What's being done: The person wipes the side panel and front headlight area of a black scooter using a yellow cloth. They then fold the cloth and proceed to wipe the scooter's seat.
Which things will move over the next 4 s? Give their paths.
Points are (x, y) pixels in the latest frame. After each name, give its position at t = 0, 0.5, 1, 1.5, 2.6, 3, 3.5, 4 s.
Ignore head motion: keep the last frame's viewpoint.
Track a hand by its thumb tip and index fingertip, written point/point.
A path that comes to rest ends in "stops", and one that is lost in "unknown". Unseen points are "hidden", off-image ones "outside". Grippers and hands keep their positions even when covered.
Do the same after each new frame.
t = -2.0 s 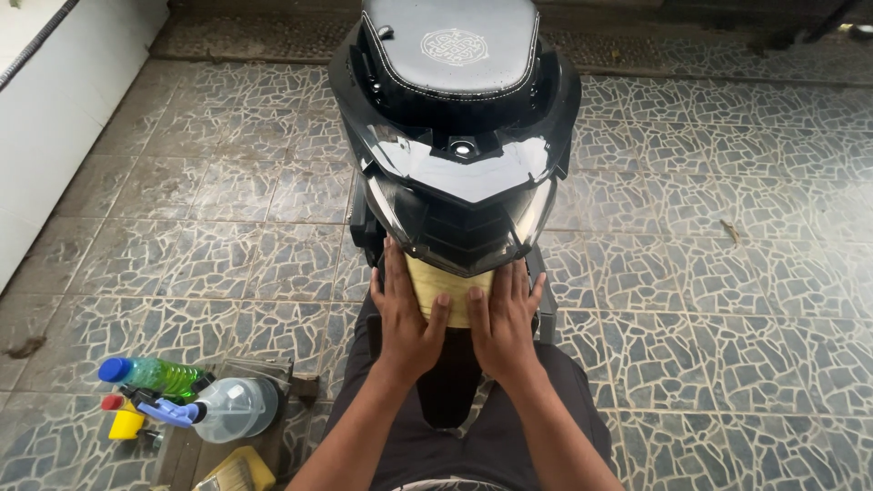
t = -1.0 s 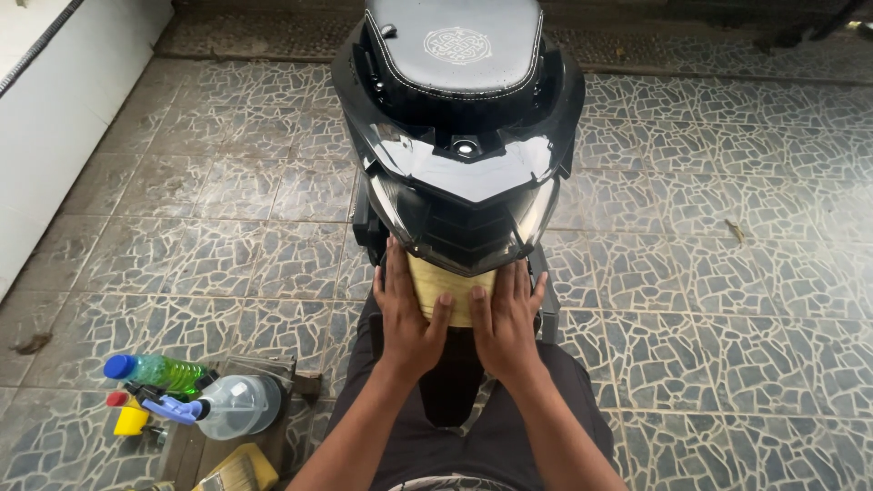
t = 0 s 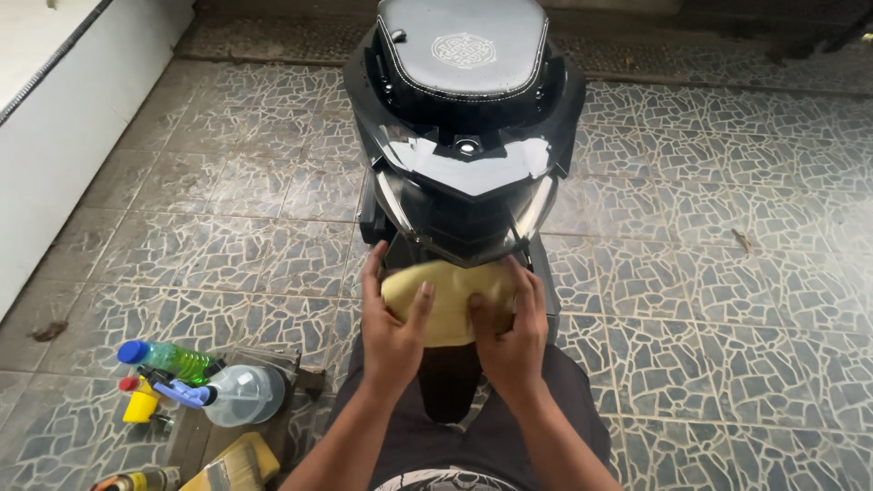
yellow cloth: (449, 300) (541, 315) (562, 32) (569, 85) (500, 10) outside outside outside
left hand: (432, 291)/(382, 245) (515, 358)/(511, 311) (546, 43)/(540, 72) (532, 122)/(553, 88) outside outside outside outside
right hand: (477, 294)/(507, 253) (564, 284)/(630, 263) (535, 61)/outside (543, 120)/(534, 77) (503, 35)/outside (498, 21)/outside (508, 6)/outside (507, 21)/outside

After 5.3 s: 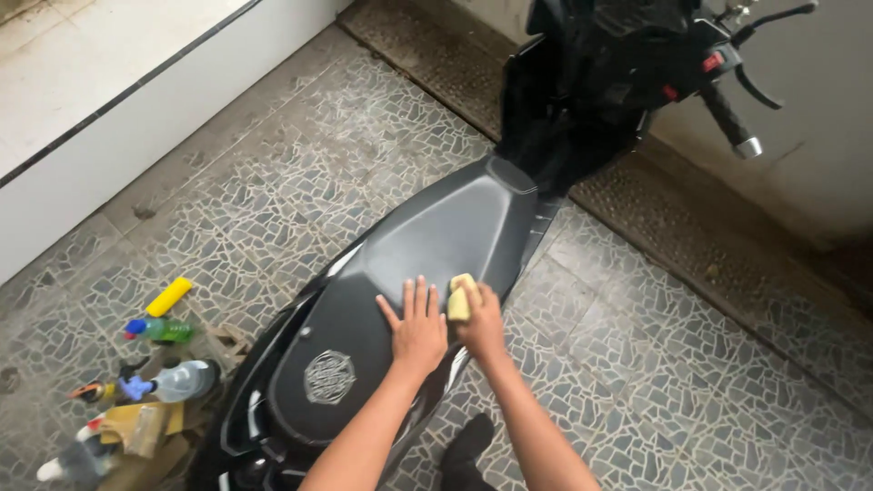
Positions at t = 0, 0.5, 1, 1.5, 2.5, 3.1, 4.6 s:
yellow cloth: (460, 297) (483, 281) (469, 317) (494, 274) (508, 211) (511, 198) (516, 200)
left hand: (443, 319)/(433, 290) (452, 323)/(443, 293) (456, 307)/(452, 274) (487, 280)/(467, 244) (505, 241)/(490, 200) (505, 237)/(500, 200) (504, 236)/(503, 201)
right hand: (456, 320)/(460, 285) (478, 300)/(492, 267) (463, 338)/(468, 316) (483, 281)/(498, 262) (515, 225)/(512, 197) (511, 210)/(516, 183) (514, 207)/(523, 186)

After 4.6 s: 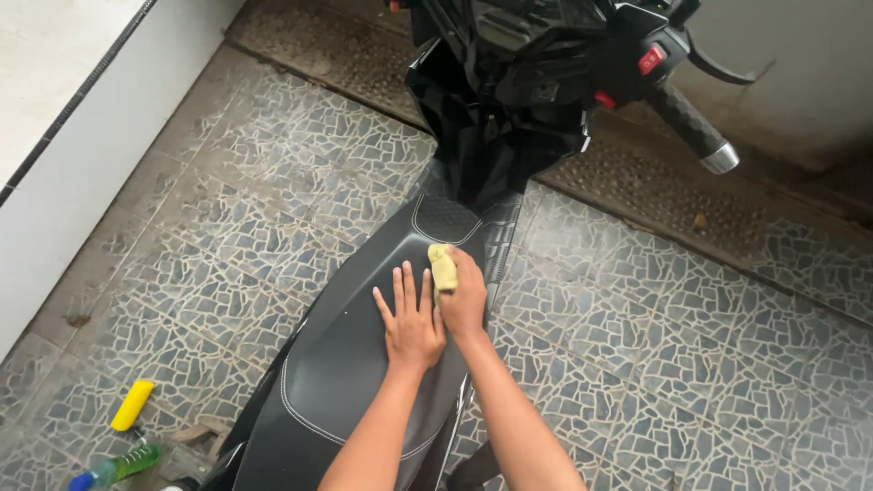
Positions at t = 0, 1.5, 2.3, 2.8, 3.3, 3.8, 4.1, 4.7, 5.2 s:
yellow cloth: (442, 267) (453, 295) (453, 351) outside outside outside outside outside (445, 449)
left hand: (439, 309)/(428, 272) (439, 311)/(434, 270) (433, 313)/(429, 276) (411, 413)/(410, 375) outside outside/(385, 479) outside/(393, 473) outside/(393, 466) outside/(388, 471)
right hand: (442, 274)/(445, 251) (448, 307)/(452, 285) (448, 361)/(452, 340) outside outside outside outside outside (443, 456)/(453, 444)

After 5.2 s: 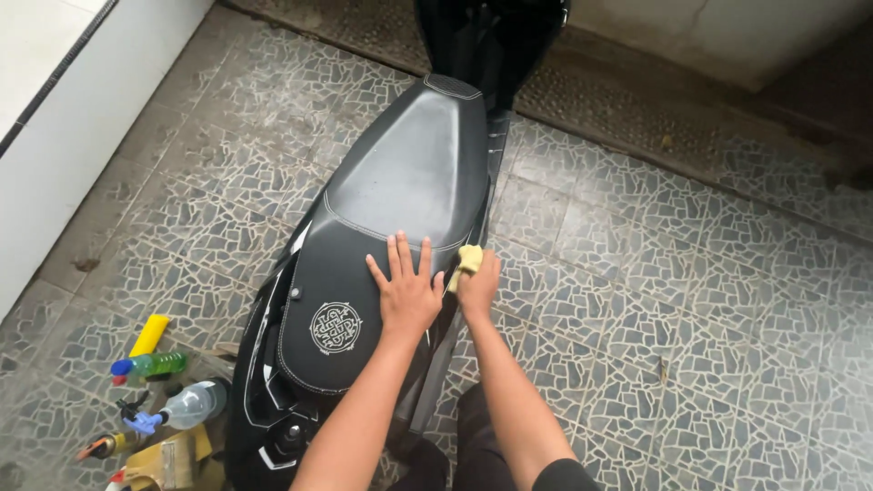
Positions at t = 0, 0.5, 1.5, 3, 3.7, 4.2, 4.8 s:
yellow cloth: (468, 262) (449, 334) (458, 305) (394, 134) (422, 185) (433, 220) (410, 253)
left hand: (441, 274)/(425, 240) (441, 278)/(425, 243) (439, 265)/(428, 232) (404, 210)/(378, 191) (404, 209)/(382, 192) (409, 225)/(386, 205) (395, 304)/(368, 274)
right hand: (466, 269)/(475, 257) (446, 347)/(453, 332) (451, 317)/(462, 302) (399, 150)/(391, 127) (427, 208)/(430, 181) (441, 238)/(438, 215) (423, 278)/(403, 250)

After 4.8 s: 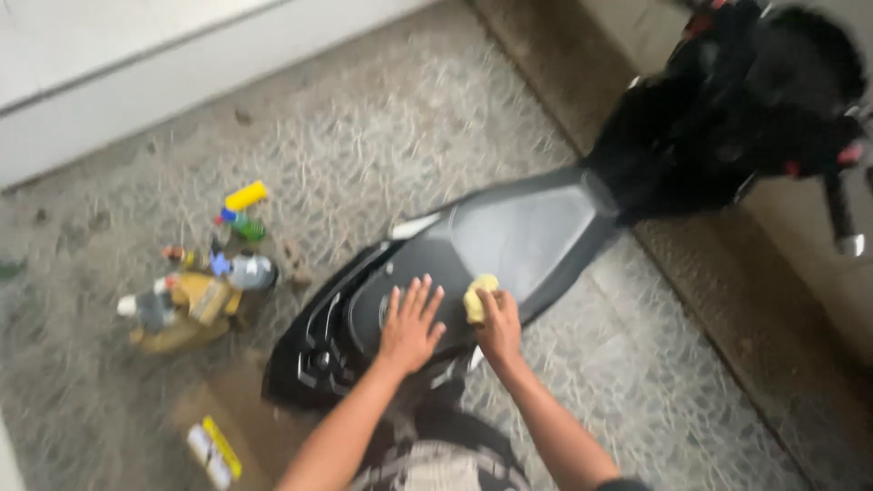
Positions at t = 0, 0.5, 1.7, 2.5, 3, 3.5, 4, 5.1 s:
yellow cloth: (479, 297) (454, 301) (416, 295) (416, 332) (420, 323) (423, 325) (423, 326) (429, 320)
left hand: (443, 327)/(441, 291) (389, 353)/(375, 316) (394, 356)/(378, 317) (391, 357)/(389, 320) (400, 363)/(393, 320) stops
right hand: (474, 321)/(476, 292) (455, 310)/(459, 284) (426, 310)/(420, 287) (427, 351)/(415, 317) (414, 348)/(435, 308) (417, 347)/(436, 311) (417, 347)/(436, 313) (430, 342)/(437, 312)

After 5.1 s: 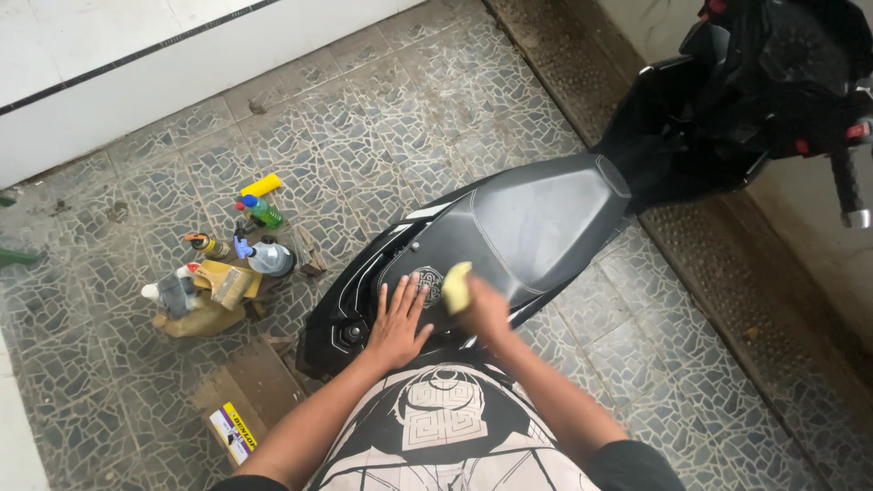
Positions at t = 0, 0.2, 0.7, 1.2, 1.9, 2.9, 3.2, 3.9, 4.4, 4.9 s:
yellow cloth: (457, 288) (450, 301) (421, 299) (416, 288) (425, 289) (438, 305) (457, 290) (462, 283) (436, 306) (437, 303)
left hand: (431, 326)/(425, 286) (428, 322)/(415, 284) (426, 324)/(404, 282) (420, 319)/(404, 294) (421, 321)/(400, 286) (420, 324)/(402, 283) (423, 321)/(402, 284) (424, 321)/(406, 285) (421, 322)/(414, 282) (421, 321)/(417, 284)
right hand: (458, 310)/(465, 280) (460, 318)/(457, 287) (433, 317)/(426, 287) (424, 312)/(423, 282) (443, 308)/(431, 274) (441, 331)/(443, 290) (461, 311)/(459, 275) (472, 301)/(468, 268) (446, 325)/(437, 287) (440, 320)/(439, 286)

